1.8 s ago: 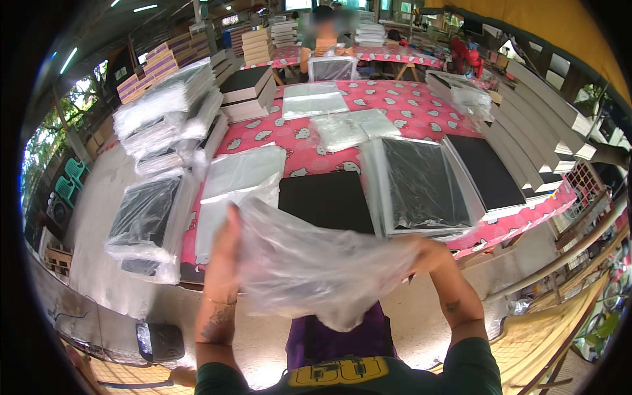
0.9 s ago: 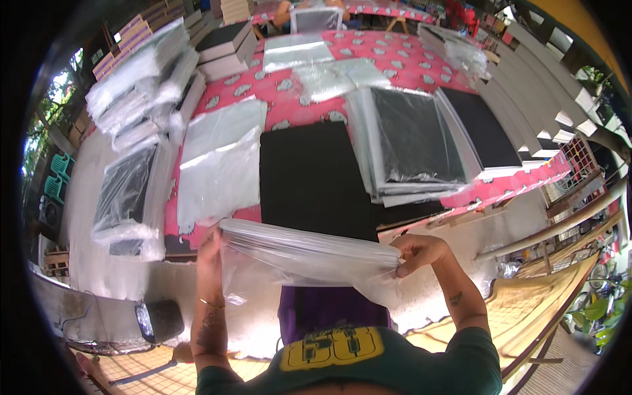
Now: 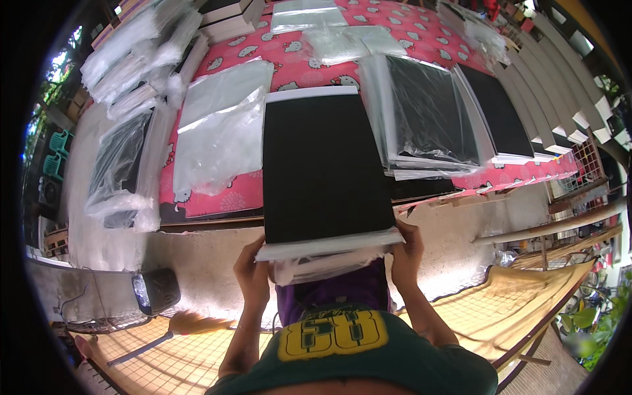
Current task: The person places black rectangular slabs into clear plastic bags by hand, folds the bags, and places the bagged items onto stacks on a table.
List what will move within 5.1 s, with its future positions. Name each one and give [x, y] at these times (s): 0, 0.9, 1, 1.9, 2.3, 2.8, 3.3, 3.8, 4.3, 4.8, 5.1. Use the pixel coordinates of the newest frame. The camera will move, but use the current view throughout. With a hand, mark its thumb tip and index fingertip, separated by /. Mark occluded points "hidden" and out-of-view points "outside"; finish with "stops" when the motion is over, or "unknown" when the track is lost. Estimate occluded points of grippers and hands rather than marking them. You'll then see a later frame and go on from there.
black and white rectangular slab: [324, 166] [307, 75] [309, 77] [405, 70] [417, 101] [425, 102] stops
clear plastic bag: [329, 253] [308, 76] [310, 78] [405, 70] [417, 101] [425, 102] stops
clear plastic bag: [221, 150] [221, 150] [221, 150] [221, 150] [211, 149] [258, 173] [241, 179] [264, 189] [274, 196] [324, 176] [360, 238]
left hand: [265, 252]/[263, 234] [240, 168]/[246, 159] [244, 172]/[246, 161] [329, 156]/[335, 159] [211, 166]/[206, 163] [243, 113]/[239, 112] [257, 145]/[252, 137] [298, 170]/[289, 176] [282, 186]/[285, 179] [254, 160]/[237, 148] [289, 214]/[273, 210]
right hand: [395, 235]/[396, 225] [383, 148]/[378, 148] [383, 151]/[378, 151] [445, 127]/[452, 120] [484, 145]/[476, 143] [327, 151]/[328, 137] [321, 142]/[319, 138] [315, 162]/[313, 155] [340, 159]/[327, 144] [381, 156]/[402, 152] [419, 168]/[390, 162]

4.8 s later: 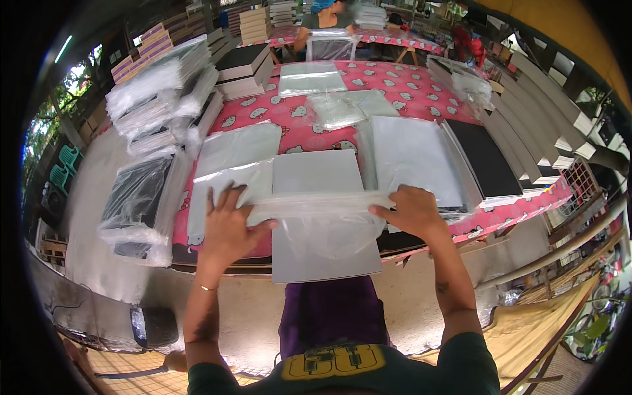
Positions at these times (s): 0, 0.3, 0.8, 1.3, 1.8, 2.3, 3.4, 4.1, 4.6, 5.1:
black and white rectangular slab: [322, 210] [322, 210] [322, 210] [322, 210] [325, 217] [319, 224] [353, 86] [411, 161] [420, 166] [419, 161]
clear plastic bag: [324, 217] [345, 244] [310, 242] [342, 257] [332, 284] [317, 238] [356, 87] [413, 161] [422, 166] [419, 161]
left hand: [268, 213]/[253, 202] [296, 259]/[283, 255] [248, 207]/[254, 218] [258, 271]/[263, 264] [267, 295]/[268, 273] [189, 248]/[198, 222] [311, 128]/[309, 123] [379, 193]/[379, 199] [391, 218]/[388, 205] [295, 213]/[294, 203]
right hand: [374, 212]/[393, 207] [404, 219]/[381, 216] [373, 254]/[365, 255] [409, 256]/[386, 252] [383, 284]/[385, 262] [448, 220]/[423, 189] [426, 165]/[411, 161] [468, 189]/[476, 195] [458, 199]/[463, 196] [446, 197]/[456, 187]

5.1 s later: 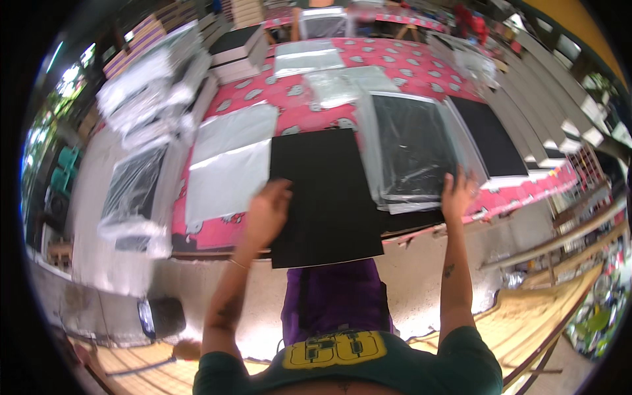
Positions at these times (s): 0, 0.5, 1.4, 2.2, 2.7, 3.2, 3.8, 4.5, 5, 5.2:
clear plastic bag: [227, 183] [225, 182] [378, 179] [344, 201] [321, 218] [338, 137] [313, 233] [351, 266] [329, 276] [333, 278]
left hand: [291, 195]/[290, 186] [240, 199]/[237, 196] [151, 183]/[159, 183] [298, 183]/[292, 187] [255, 195]/[239, 157] [266, 178]/[250, 172] [257, 215]/[266, 218] [267, 281]/[274, 265] [273, 277]/[269, 258] [271, 284]/[272, 268]
right hand: [449, 176]/[460, 166] [340, 195]/[337, 185] [464, 165]/[447, 156] [354, 210]/[354, 211] [365, 241]/[354, 234] [396, 197]/[413, 180] [402, 232]/[378, 221] [422, 247]/[400, 246] [386, 266]/[382, 246] [395, 256]/[394, 248]

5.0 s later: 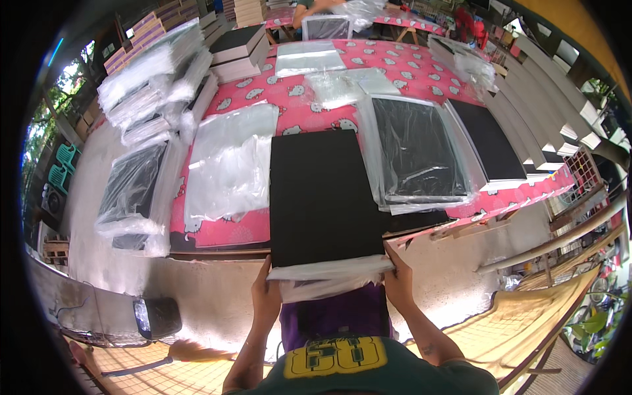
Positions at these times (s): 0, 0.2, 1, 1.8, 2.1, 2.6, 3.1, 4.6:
black and white rectangular slab: [322, 199] [325, 208] [301, 96] [328, 72] [407, 89] [422, 141] stops
clear plastic bag: [331, 276] [335, 279] [300, 98] [330, 73] [407, 90] [422, 141] stops
clear plastic bag: [230, 178] [230, 178] [230, 178] [230, 178] [230, 178] [231, 175] [349, 206] [315, 169]
left hand: [274, 277]/[270, 257] [273, 284]/[273, 268] [227, 157]/[232, 145] [284, 101]/[285, 108] [360, 188]/[365, 198] [201, 188]/[197, 184] [314, 180]/[310, 179] [301, 184]/[295, 180]
right hand: [387, 267]/[384, 247] [397, 257]/[395, 249] [392, 129]/[383, 121] [422, 150]/[414, 140] [447, 150]/[451, 147] [472, 175]/[476, 179] [348, 175]/[344, 169] [341, 190]/[349, 178]

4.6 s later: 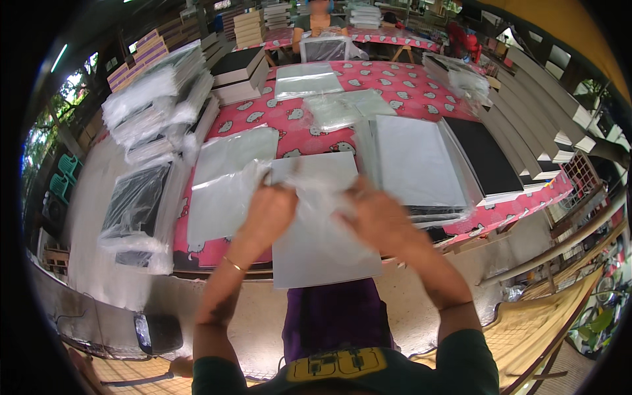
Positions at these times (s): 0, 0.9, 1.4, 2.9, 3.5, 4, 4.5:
black and white rectangular slab: [322, 217] [322, 217] [322, 217] [310, 125] [308, 92] [409, 130] [415, 160]
clear plastic bag: [314, 197] [309, 244] [334, 279] [309, 127] [308, 95] [409, 130] [415, 160]
left hand: [302, 207]/[296, 203] [235, 206]/[258, 213] [270, 286]/[270, 281] [256, 191]/[259, 185] [259, 112]/[262, 104] [293, 184]/[299, 183] [252, 203]/[255, 188]
right hand: [340, 212]/[348, 201] [395, 253]/[384, 253] [409, 266]/[398, 261] [376, 174]/[371, 173] [406, 166]/[395, 161] [443, 172]/[447, 167] [453, 189]/[449, 184]

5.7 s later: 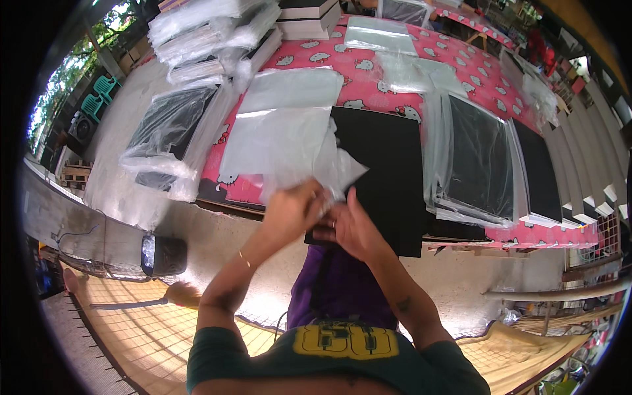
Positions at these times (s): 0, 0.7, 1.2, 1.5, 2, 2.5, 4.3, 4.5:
black and white rectangular slab: [373, 178] [373, 178] [373, 178] [373, 178] [373, 178] [373, 178] [388, 85] [382, 91]
clear plastic bag: [311, 173] [443, 213] [411, 190] [397, 215] [399, 160] [397, 222] [400, 86] [392, 91]
clear plastic bag: hidden [200, 133] [314, 122] stops
left hand: [325, 196]/[318, 194] [143, 141]/[147, 135] [350, 173]/[348, 176] [337, 187]/[326, 173] [314, 164]/[303, 160] [292, 170]/[326, 162] [298, 126]/[305, 117] [301, 156]/[307, 150]
right hand: [349, 193]/[325, 203] [541, 233]/[535, 222] [393, 193]/[398, 197] [412, 228]/[402, 197] [429, 200]/[452, 207] [420, 230]/[413, 224] [464, 155]/[458, 144] [436, 176]/[432, 170]

